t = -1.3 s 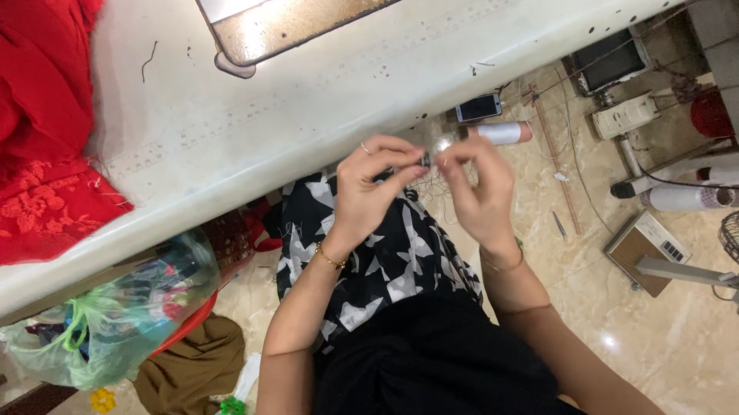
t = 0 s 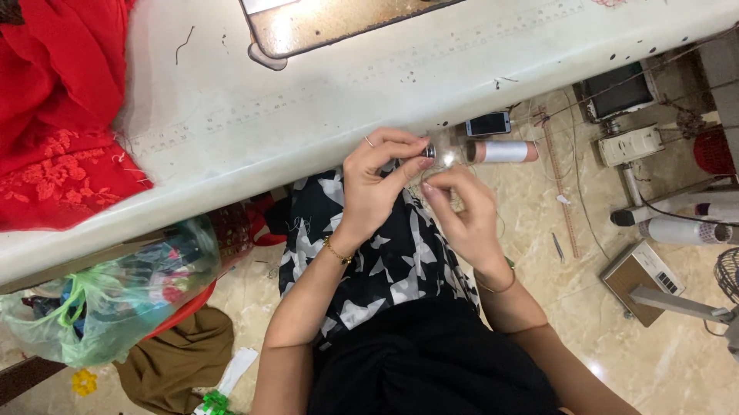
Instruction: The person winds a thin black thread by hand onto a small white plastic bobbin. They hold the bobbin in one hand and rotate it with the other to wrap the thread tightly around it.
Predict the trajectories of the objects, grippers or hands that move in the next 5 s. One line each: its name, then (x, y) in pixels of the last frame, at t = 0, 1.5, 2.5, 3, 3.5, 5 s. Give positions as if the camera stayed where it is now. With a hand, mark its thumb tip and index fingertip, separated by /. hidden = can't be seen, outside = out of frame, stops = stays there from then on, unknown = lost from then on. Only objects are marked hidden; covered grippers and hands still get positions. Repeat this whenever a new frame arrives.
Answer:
small bobbin: (430, 151) (446, 150) (452, 157) (445, 155) (442, 152) (431, 146)
left hand: (425, 161)/(425, 144) (436, 161)/(437, 142) (440, 168)/(444, 152) (438, 169)/(438, 153) (439, 166)/(438, 148) (431, 163)/(430, 148)
right hand: (429, 182)/(433, 182) (454, 164)/(453, 165) (463, 135)/(461, 136) (453, 136)/(452, 135) (452, 133)/(451, 131) (444, 143)/(440, 138)

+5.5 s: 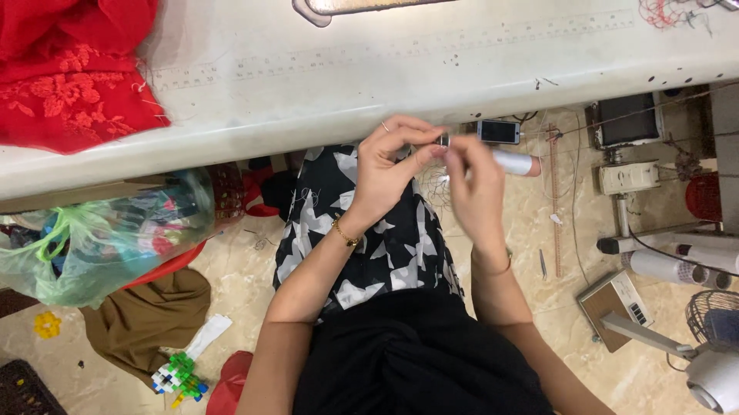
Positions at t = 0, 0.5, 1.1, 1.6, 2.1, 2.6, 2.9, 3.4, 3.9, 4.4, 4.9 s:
small bobbin: (443, 139) (444, 138) (453, 148) (457, 158) (465, 160) (464, 160) (451, 143) (451, 142) (460, 154) (397, 191) (319, 226)
thin black thread: hidden (436, 164) (455, 170) hidden hidden hidden (454, 165) (445, 167) hidden hidden hidden
left hand: (440, 153)/(442, 138) (440, 150)/(441, 134) (443, 156)/(446, 140) (447, 165)/(452, 149) (451, 166)/(458, 148) (456, 173)/(461, 156) (442, 152)/(444, 135) (442, 153)/(445, 136) (451, 166)/(455, 147) (552, 286)/(568, 259) (564, 350)/(517, 330)
right hand: (453, 148)/(452, 144) (446, 166)/(449, 166) (455, 176)/(453, 172) (462, 163)/(462, 161) (474, 145)/(474, 149) (475, 138)/(475, 141) (453, 169)/(453, 167) (447, 172)/(453, 169) (471, 154)/(469, 127) (405, 190)/(402, 176) (325, 232)/(318, 226)

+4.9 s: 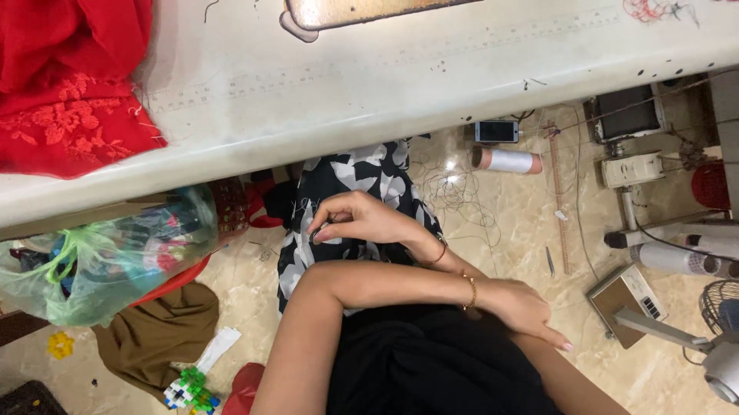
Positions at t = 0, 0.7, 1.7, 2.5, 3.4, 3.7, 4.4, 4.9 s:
small bobbin: (316, 233) (476, 167) (444, 152) (444, 150) (452, 162) (460, 169) (448, 151) (451, 152)
thin black thread: hidden hidden (447, 163) (434, 171) hidden hidden (441, 166) (439, 171)
left hand: (569, 350)/(522, 330) (453, 165)/(455, 153) (436, 163)/(443, 142) (435, 158)/(440, 138) (443, 173)/(450, 154) (443, 173)/(450, 154) (440, 165)/(446, 145) (443, 163)/(447, 143)
right hand: (322, 238)/(315, 233) (485, 170)/(481, 156) (451, 166)/(455, 165) (435, 179)/(437, 175) (456, 148)/(453, 147) (475, 157)/(472, 158) (443, 169)/(445, 168) (442, 176)/(446, 175)

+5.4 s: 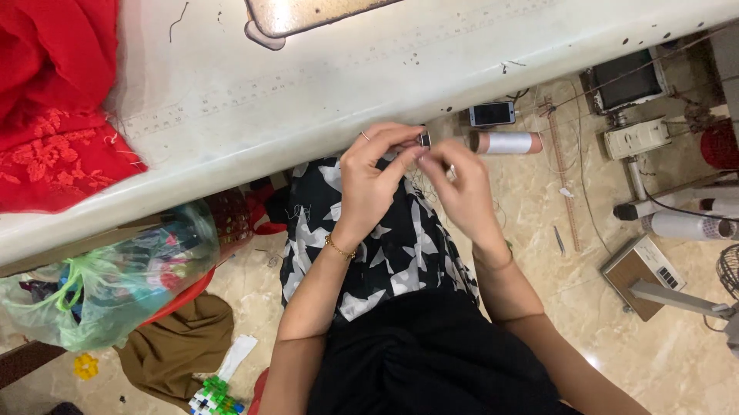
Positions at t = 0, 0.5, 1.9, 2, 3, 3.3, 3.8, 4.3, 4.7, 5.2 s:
small bobbin: (424, 139) (426, 141) (424, 136) (427, 142) (435, 152) (424, 142) (423, 142) (432, 147) (426, 137) (427, 139)
thin black thread: (419, 158) (416, 175) (426, 156) (432, 161) (424, 164) (421, 165) (421, 174) (428, 170) (433, 166) (434, 157)
right hand: (427, 161)/(427, 157) (421, 183)/(424, 178) (430, 162)/(432, 162) (440, 165)/(436, 162) (450, 163)/(450, 158) (426, 173)/(427, 171) (427, 179)/(428, 174) (446, 161)/(443, 158) (439, 167)/(437, 165) (440, 154)/(437, 153)

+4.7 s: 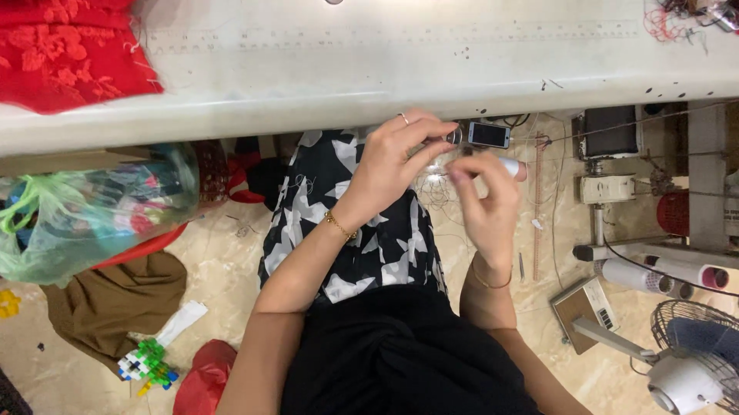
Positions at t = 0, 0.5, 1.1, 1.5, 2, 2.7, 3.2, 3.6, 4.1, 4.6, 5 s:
small bobbin: (455, 136) (455, 138) (462, 154) (461, 155) (461, 151) (442, 133) (445, 145) (441, 127) (446, 139) (447, 137) (438, 120)
thin black thread: (450, 167) (455, 158) (472, 130) (473, 134) (463, 142) (450, 152) (455, 151) (443, 154) (456, 147) (461, 144) (431, 157)
left hand: (446, 149)/(450, 126) (445, 147)/(451, 127) (449, 158)/(458, 141) (451, 157)/(457, 141) (451, 160)/(461, 143) (436, 141)/(438, 124) (439, 149)/(440, 137) (436, 137)/(438, 122) (442, 146)/(443, 132) (443, 143)/(442, 127) (435, 132)/(437, 110)
right hand: (456, 169)/(454, 167) (461, 157)/(459, 155) (477, 126)/(476, 125) (482, 131)/(478, 131) (469, 139)/(465, 134) (456, 155)/(452, 152) (458, 150)/(457, 150) (448, 157)/(448, 157) (460, 150)/(457, 149) (468, 146)/(462, 148) (434, 169)/(433, 170)

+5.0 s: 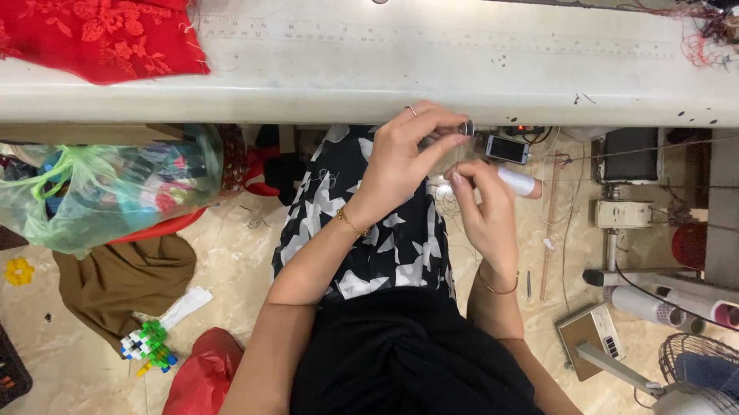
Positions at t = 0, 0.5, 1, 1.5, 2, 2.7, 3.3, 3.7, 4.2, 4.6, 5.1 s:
small bobbin: (466, 128) (464, 120) (483, 159) (493, 189) (488, 164) (467, 134) (470, 141) (470, 132) (471, 152) (470, 145) (469, 162)
thin black thread: (454, 165) (459, 153) (481, 151) (504, 148) (497, 139) (456, 159) (472, 160) (469, 158) (469, 161) (469, 163) (477, 152)
left hand: (462, 140)/(467, 119) (460, 137)/(466, 116) (472, 167)/(486, 154) (482, 194)/(492, 180) (473, 166)/(480, 146) (459, 148)/(466, 126) (461, 149)/(467, 130) (460, 144)/(465, 124) (467, 154)/(471, 137) (463, 154)/(468, 137) (462, 167)/(466, 151)
right hand: (455, 177)/(454, 177) (461, 162)/(459, 163) (480, 166)/(477, 172) (513, 140)/(504, 143) (506, 132)/(501, 133) (454, 165)/(455, 166) (479, 158)/(474, 159) (474, 163)/(470, 163) (489, 149)/(485, 153) (473, 165)/(471, 163) (486, 148)/(481, 151)

